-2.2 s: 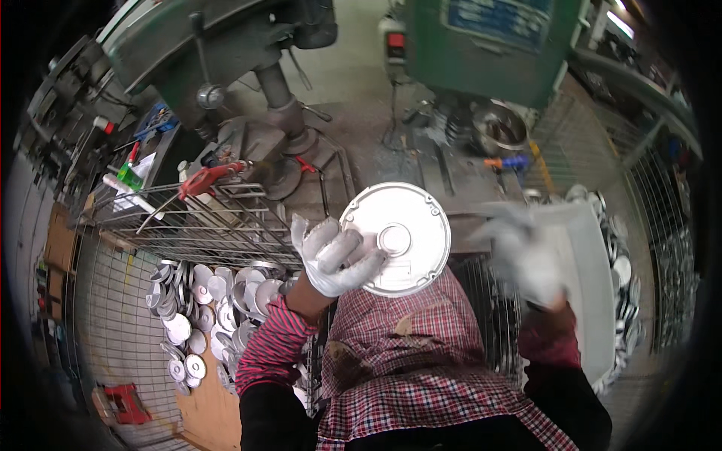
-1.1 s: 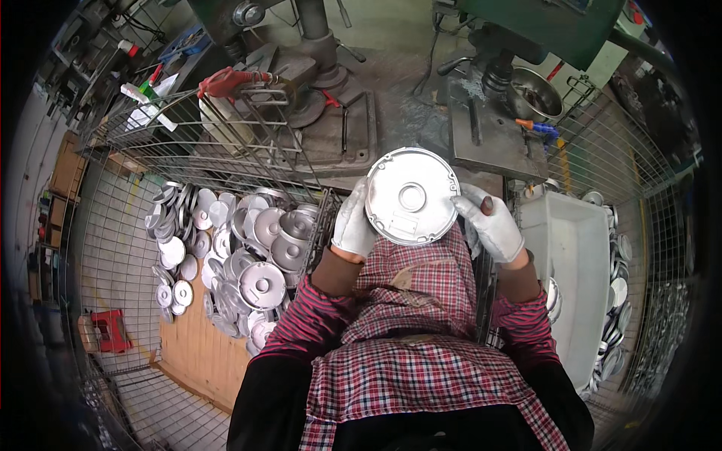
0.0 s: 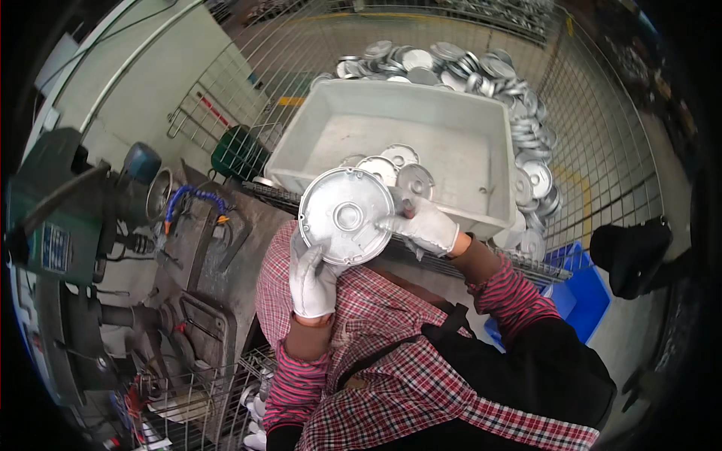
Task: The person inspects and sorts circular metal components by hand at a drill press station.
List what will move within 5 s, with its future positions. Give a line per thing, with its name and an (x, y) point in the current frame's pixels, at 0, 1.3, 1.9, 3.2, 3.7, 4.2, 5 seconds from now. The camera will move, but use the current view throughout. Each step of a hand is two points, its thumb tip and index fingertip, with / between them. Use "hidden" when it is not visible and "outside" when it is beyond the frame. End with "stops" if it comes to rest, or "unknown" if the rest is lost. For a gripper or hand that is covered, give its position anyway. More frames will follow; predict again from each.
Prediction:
round silver metal cover: hidden hidden (314, 410) (228, 262) (202, 243) (200, 234) (196, 242)
red-handled metal scraper: (411, 223) hidden (401, 163) hidden (182, 195) (106, 141) (114, 204)
left hand: (311, 247)/(315, 231) (233, 263)/(233, 253) (288, 226)/(274, 219) (210, 307)/(205, 277) (188, 275)/(187, 264) (186, 269)/(182, 257) (179, 273)/(179, 261)
right hand: (379, 223)/(376, 202) (455, 274)/(467, 268) (390, 176)/(387, 171) (256, 259)/(259, 246) (157, 171)/(157, 173) unknown

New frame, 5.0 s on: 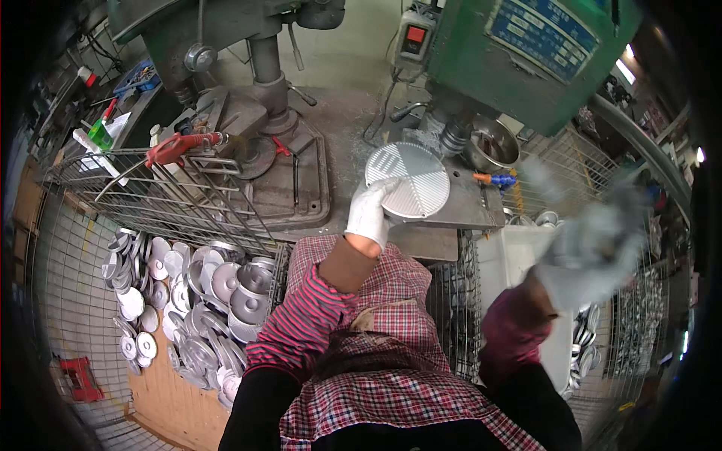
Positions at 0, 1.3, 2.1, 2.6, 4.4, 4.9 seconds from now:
round silver metal cover: (256, 277) (254, 270) (443, 263) (406, 211) (401, 170) (520, 293)
red-handled metal scraper: (570, 203) (482, 265) (492, 283) (532, 230) (505, 178) hidden
left hand: (392, 182)/(398, 175) (252, 279)/(250, 282) (382, 253)/(400, 235) (371, 197)/(385, 182) (390, 182)/(394, 172) (456, 265)/(446, 265)
right hand: (638, 250)/(634, 198) (480, 268)/(481, 263) (476, 264)/(465, 253) (564, 207)/(548, 193) (534, 173)/(519, 164) (534, 294)/(542, 279)

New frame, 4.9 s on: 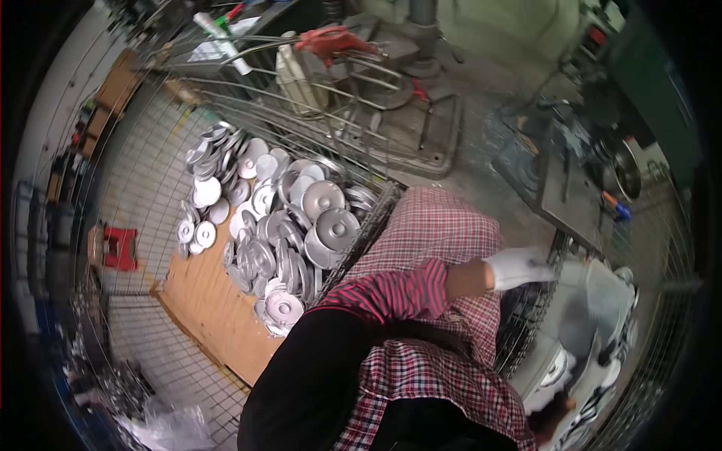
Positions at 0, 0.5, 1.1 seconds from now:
round silver metal cover: (337, 229) (344, 223) (316, 200)
left hand: (548, 269)/(535, 265) (339, 246)/(347, 234) (288, 184)/(307, 176)
right hand: (588, 333)/(600, 324) (614, 332)/(622, 327) (670, 158)/(665, 161)

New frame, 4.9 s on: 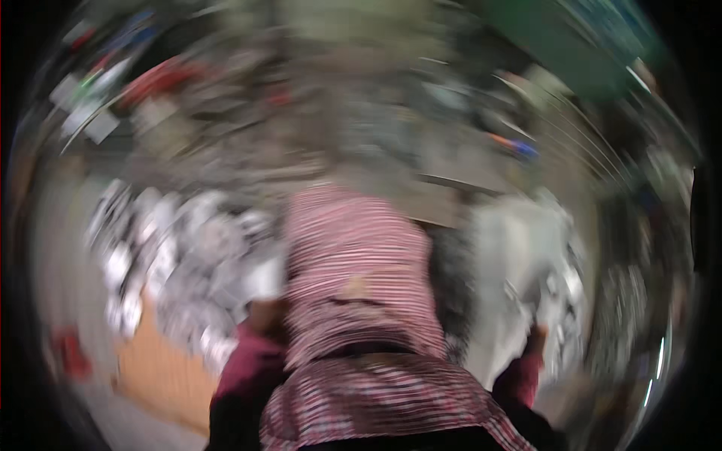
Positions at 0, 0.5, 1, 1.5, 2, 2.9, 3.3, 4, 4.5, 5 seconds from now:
round silver metal cover: (507, 239) (535, 265) hidden hidden hidden hidden hidden hidden hidden hidden
round silver metal cover: (243, 267) (244, 260) (237, 237) (353, 225) (427, 210) (433, 137) (439, 139) (438, 139) (519, 226) hidden
red-handled metal scraper: (544, 299) (574, 295) hidden hidden hidden hidden (661, 229) (587, 176) hidden hidden
left hand: (302, 251)/(301, 245) (236, 258)/(229, 252) (216, 235)/(232, 223) (255, 200)/(319, 178) (403, 238)/(412, 222) (413, 132)/(419, 126) (419, 132)/(425, 128) (421, 132)/(424, 122) (491, 229)/(501, 218) (217, 234)/(206, 236)
right hand: (548, 302)/(559, 296) (570, 280)/(565, 266) (550, 308)/(550, 298) (504, 266)/(504, 250) (487, 248)/(486, 235) (637, 167)/(630, 165) unknown

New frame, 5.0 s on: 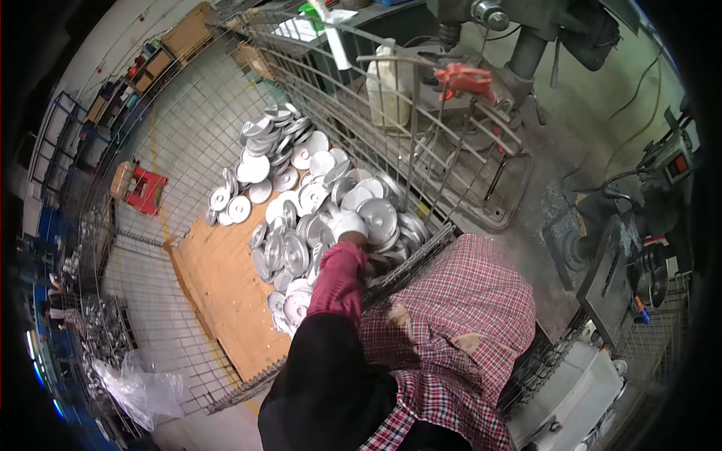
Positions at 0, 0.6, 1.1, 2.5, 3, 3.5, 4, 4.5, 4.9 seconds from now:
round silver metal cover: (376, 220) (570, 326) (588, 324) (620, 266) (617, 265) (616, 262) (610, 324) hidden hidden
red-handled metal scraper: hidden (572, 352) (581, 334) hidden hidden hidden (580, 391) (590, 372) (597, 356)
left hand: (361, 214)/(349, 208) (509, 292)/(516, 265) (531, 267)/(544, 264) (587, 246)/(591, 241) (587, 244)/(591, 240) (586, 242)/(590, 238) (576, 329)/(589, 316) (430, 248)/(418, 249) (378, 239)/(371, 230)
right hand: (568, 403)/(575, 399) (566, 328)/(554, 323) (582, 312)/(569, 303) unknown

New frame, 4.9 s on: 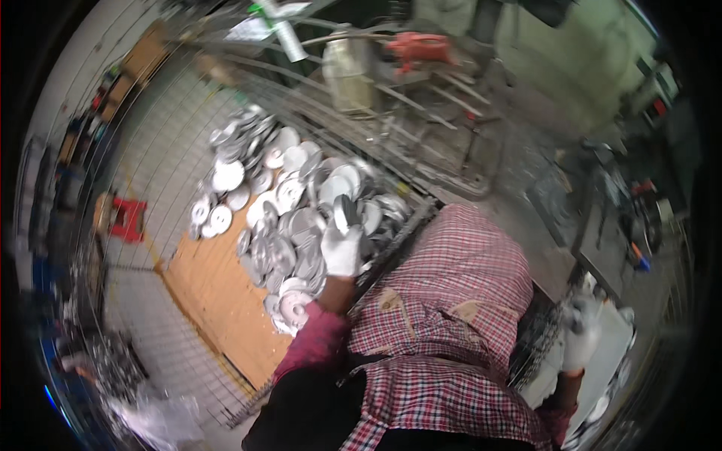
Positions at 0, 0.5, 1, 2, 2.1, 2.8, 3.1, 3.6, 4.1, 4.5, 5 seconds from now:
round silver metal cover: (344, 214) (553, 258) (551, 233) (548, 403) (540, 408) (542, 388) (541, 397) (552, 387) (548, 229) (523, 193) (501, 194)
red-handled metal scraper: (599, 304) (603, 277) (664, 309) (524, 434) (514, 438) (520, 443) (515, 433) (544, 419) (588, 356) (675, 260) (673, 225)
left hand: (354, 228)/(345, 222) (530, 251)/(539, 225) (531, 234)/(543, 206) (552, 362)/(577, 358) (548, 364)/(572, 360) (561, 367)/(561, 365) (558, 366)/(560, 365) (551, 372)/(558, 368) (516, 211)/(534, 204) (471, 146)/(517, 159) (459, 127)/(501, 149)
right hand: (571, 316)/(577, 302) (593, 260)/(585, 246) (680, 303)/(682, 280) (531, 425)/(527, 423) (523, 431)/(518, 429) (532, 440)/(532, 426) (522, 425)/(531, 408) (550, 410)/(545, 397) (608, 342)/(602, 329) unknown

